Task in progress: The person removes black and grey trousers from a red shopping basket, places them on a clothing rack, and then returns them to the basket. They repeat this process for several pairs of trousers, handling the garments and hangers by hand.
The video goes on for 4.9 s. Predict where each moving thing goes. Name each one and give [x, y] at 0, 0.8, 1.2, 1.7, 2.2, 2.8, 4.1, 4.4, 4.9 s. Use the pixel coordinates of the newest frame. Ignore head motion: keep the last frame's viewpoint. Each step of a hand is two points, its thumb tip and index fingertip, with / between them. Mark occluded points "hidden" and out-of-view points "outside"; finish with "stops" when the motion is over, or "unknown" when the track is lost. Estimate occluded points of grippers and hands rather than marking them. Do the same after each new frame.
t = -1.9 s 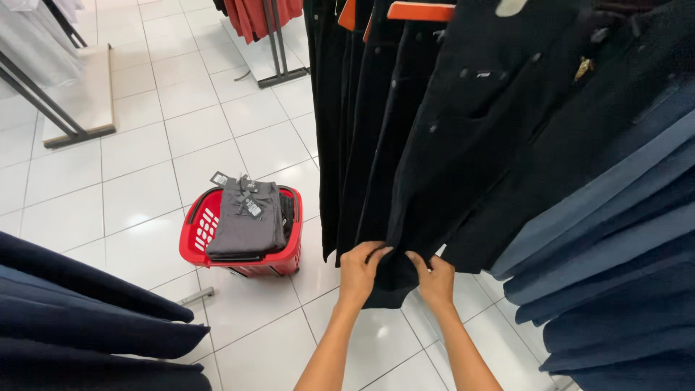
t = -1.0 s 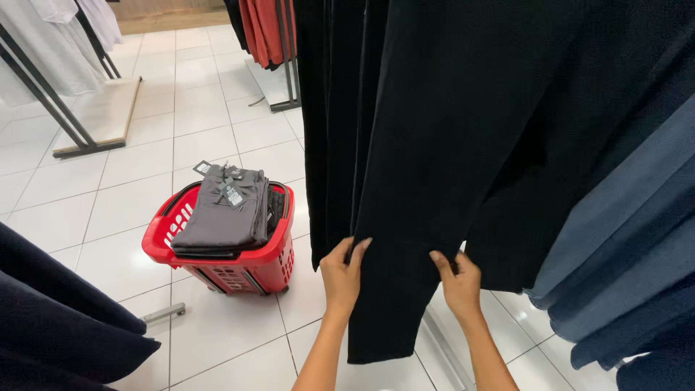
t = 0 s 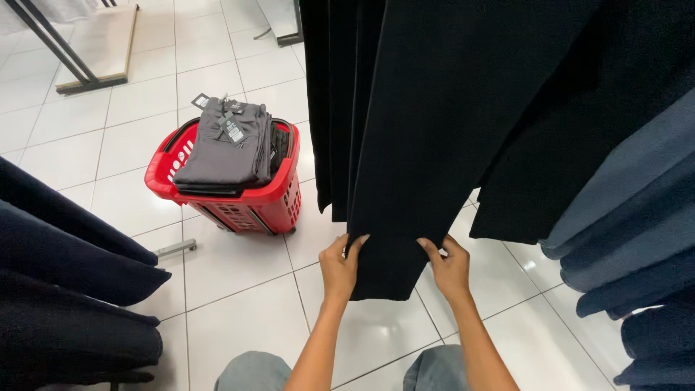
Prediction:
black trousers on a hanger: [478, 71] [452, 141] [446, 144] [449, 153] [452, 149] [459, 45] outside outside outside
left hand: [362, 239]/[366, 236] [369, 267]/[369, 264] [357, 275]/[359, 274] [361, 292]/[360, 292] [360, 310]/[361, 314] [419, 280]/[429, 277] [511, 103]/[500, 107] [515, 133]/[514, 131] [510, 160]/[507, 159]
right hand: [423, 240]/[424, 241] [402, 270]/[409, 275] [401, 281]/[407, 283] [394, 294]/[399, 294] [399, 316]/[404, 324] [491, 313]/[469, 306] outside [623, 154]/[622, 140] [615, 164]/[607, 166]

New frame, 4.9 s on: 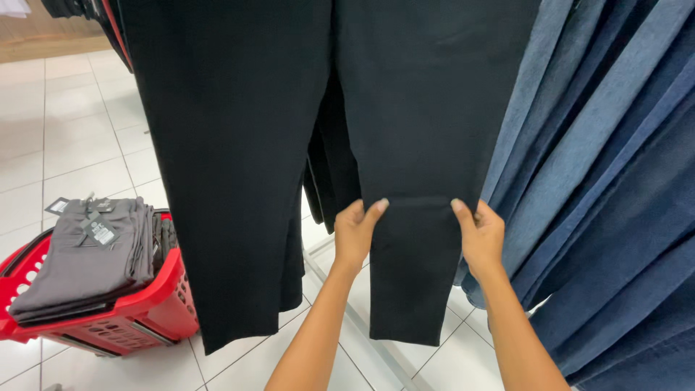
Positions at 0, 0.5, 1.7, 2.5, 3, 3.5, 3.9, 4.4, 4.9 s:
black trousers on a hanger: [358, 81] [380, 91] [392, 143] [391, 184] [397, 202] [395, 216] [393, 224] [397, 223] [395, 199]
left hand: [380, 210]/[378, 210] [394, 233]/[383, 247] [379, 292]/[373, 293] [370, 316]/[367, 316] [370, 333]/[365, 336] [369, 347]/[363, 349] [362, 372]/[350, 375] [362, 378]/[361, 377] [359, 386]/[360, 387]
right hand: [454, 198]/[450, 200] [452, 236]/[462, 257] [419, 293]/[430, 307] [419, 316]/[421, 318] [416, 341]/[418, 349] [404, 352]/[409, 362] [401, 373]/[411, 376] [416, 386]/[414, 388] outside

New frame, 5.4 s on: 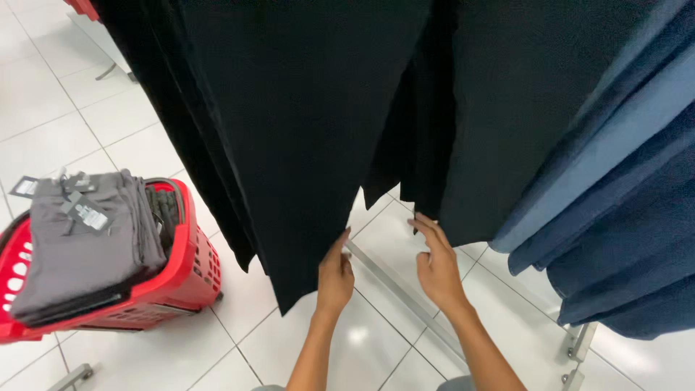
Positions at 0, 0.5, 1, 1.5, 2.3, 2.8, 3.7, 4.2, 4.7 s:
black trousers on a hanger: [347, 87] outside outside outside outside outside outside stops
left hand: [342, 265]/[348, 230] [344, 284]/[324, 255] [329, 2]/outside unknown
right hand: [429, 254]/[410, 221] [336, 191]/[356, 136] [387, 180]/[382, 186] [393, 259]/[377, 250] [336, 295]/[328, 294] [374, 338]/[368, 336] unknown

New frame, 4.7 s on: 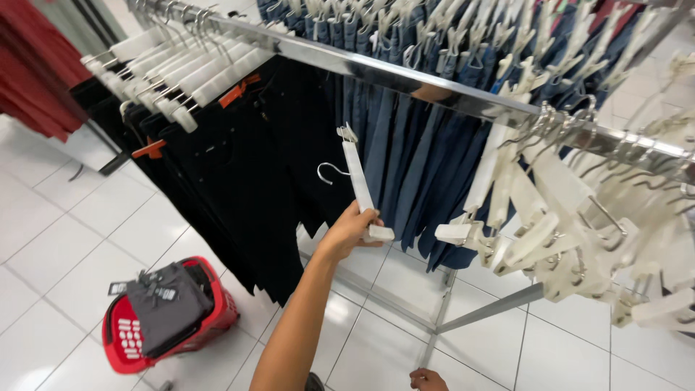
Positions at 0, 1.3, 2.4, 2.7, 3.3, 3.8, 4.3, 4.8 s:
white clip hanger: [358, 181] [191, 318] [220, 287] [232, 268] [209, 273] [196, 281] [179, 291] [195, 280]
left hand: [376, 212]/[377, 210] [147, 361]/[158, 361] [148, 314]/[148, 322] [172, 314]/[172, 317] [186, 281]/[171, 281] [177, 293]/[170, 299] [161, 310]/[159, 317] [124, 343]/[125, 345]
right hand: [415, 379]/[410, 378] [221, 262]/[235, 270] [223, 299]/[233, 297] [230, 283]/[240, 278] [201, 282]/[206, 282] [189, 291]/[198, 288] [168, 306]/[175, 304] [187, 291]/[193, 290]

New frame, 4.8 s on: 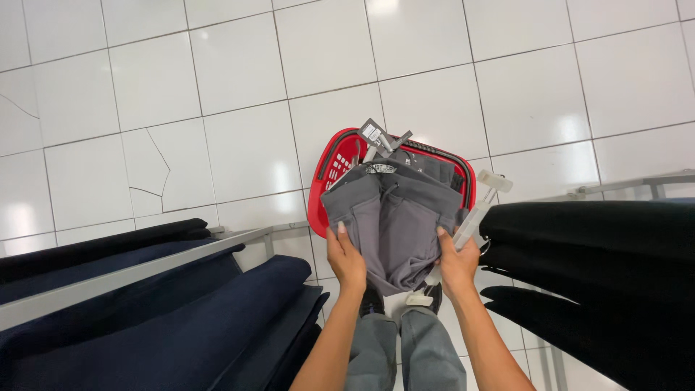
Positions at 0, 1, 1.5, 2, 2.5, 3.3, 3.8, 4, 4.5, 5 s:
white clip hanger: [465, 234] [526, 205] [473, 253] [517, 267] [492, 257] [437, 201] [417, 187] [419, 181] stops
grey drawstring trousers: [393, 228] [403, 216] [404, 218] [419, 233] [408, 230] [408, 227] [405, 228] [403, 224] [416, 221] [399, 225]
left hand: [340, 230]/[336, 222] [335, 197]/[325, 189] [368, 240]/[338, 238] [332, 259]/[332, 248] [342, 234]/[328, 219] [360, 198]/[350, 191] [355, 193]/[351, 184] [356, 199]/[348, 179] [354, 195]/[355, 186] [351, 197]/[353, 189]
right hand: [440, 231]/[445, 232] [503, 203]/[512, 200] [455, 250]/[462, 250] [499, 261]/[512, 257] [472, 256]/[482, 261] [439, 208]/[435, 195] [418, 197]/[408, 177] [424, 198]/[418, 167] [364, 204]/[361, 181] [380, 195]/[372, 183]

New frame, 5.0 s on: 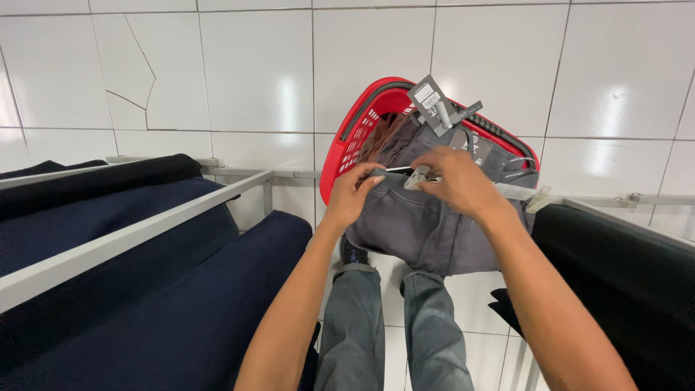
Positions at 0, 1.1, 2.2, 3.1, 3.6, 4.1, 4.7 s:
white clip hanger: [483, 188] [466, 192] [467, 184] [456, 185] [457, 174] [469, 169] [474, 174]
grey drawstring trousers: [434, 228] [439, 231] [440, 229] [443, 222] [465, 230] [471, 231] [477, 233]
left hand: [381, 179]/[386, 168] [383, 185]/[389, 177] [395, 180]/[384, 150] [526, 230]/[544, 209] [551, 204]/[551, 184] [560, 188]/[554, 172] [570, 196]/[561, 182]
right hand: [421, 188]/[413, 168] [409, 183]/[407, 169] [401, 169]/[398, 144] [536, 208]/[532, 179] [529, 199]/[525, 188] [536, 201]/[531, 198] [540, 208]/[537, 205]

